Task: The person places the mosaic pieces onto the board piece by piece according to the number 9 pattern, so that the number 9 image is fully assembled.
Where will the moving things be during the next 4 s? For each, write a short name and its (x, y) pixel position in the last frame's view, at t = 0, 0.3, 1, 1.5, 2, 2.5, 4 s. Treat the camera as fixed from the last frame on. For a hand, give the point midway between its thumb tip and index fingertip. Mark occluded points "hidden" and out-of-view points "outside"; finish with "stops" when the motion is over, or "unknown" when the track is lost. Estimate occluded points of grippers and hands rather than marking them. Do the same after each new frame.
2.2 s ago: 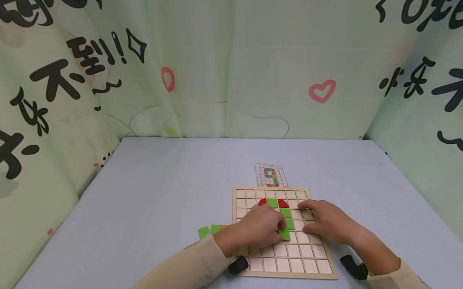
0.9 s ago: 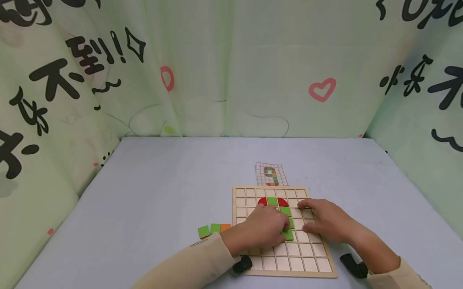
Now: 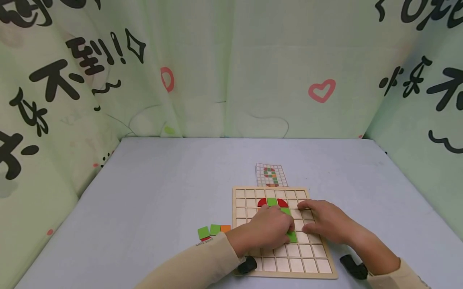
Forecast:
left hand: (294, 235) (294, 236) (292, 233) (282, 230) (274, 225) (266, 223) (245, 219)

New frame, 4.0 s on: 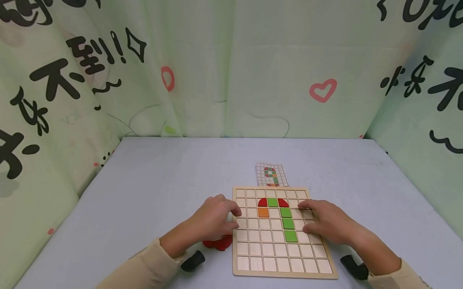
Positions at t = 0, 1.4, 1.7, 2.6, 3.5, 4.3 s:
green square tile: (215, 228) (215, 228) (216, 229) (215, 229) (214, 226) (232, 224)
left hand: (245, 219) (228, 225) (226, 225) (224, 228) (223, 226) (239, 223)

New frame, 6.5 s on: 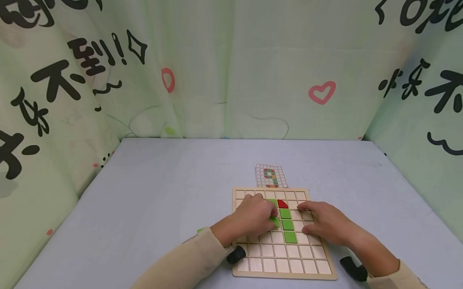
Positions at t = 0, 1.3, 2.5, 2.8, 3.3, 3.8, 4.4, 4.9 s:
left hand: (280, 220) (282, 222) (283, 221) (284, 220) (284, 223) (277, 221) (270, 218) (259, 216)

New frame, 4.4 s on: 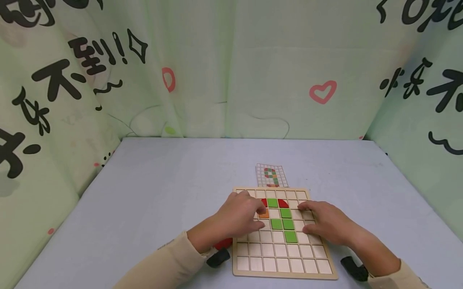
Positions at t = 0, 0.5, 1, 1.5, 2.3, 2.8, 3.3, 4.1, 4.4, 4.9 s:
left hand: (270, 217) (259, 216) (248, 215) (240, 213) (226, 218) (227, 227) (229, 234) (229, 240) stops

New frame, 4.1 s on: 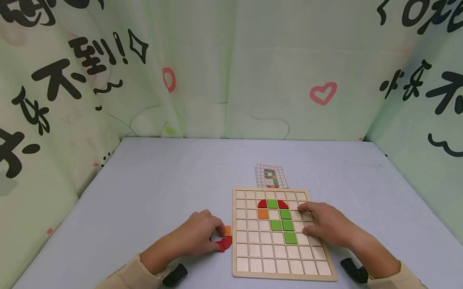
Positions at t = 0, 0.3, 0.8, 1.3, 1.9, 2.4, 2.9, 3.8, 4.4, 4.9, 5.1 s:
red quarter-circle tile: (220, 246) (220, 245) (219, 245) (219, 245) (219, 244) (220, 240) (228, 235) (246, 226) (252, 224) (256, 224) (257, 223)
left hand: (229, 241) (228, 241) (229, 244) (229, 244) (228, 244) (230, 238) (238, 233) (255, 225) (261, 223) (265, 222) (266, 222)

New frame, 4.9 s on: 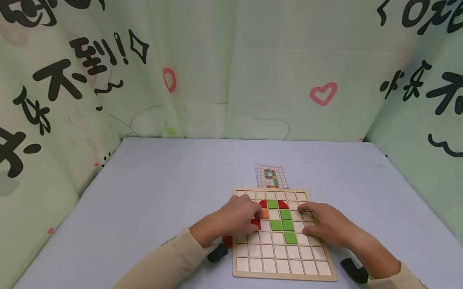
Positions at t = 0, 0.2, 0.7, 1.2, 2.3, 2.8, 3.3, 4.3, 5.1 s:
red quarter-circle tile: (256, 224) (257, 223) (260, 222) (262, 222) stops
left hand: (265, 222) (266, 222) (269, 222) (271, 222) (273, 222) (272, 221) (271, 221) (270, 221) (244, 222)

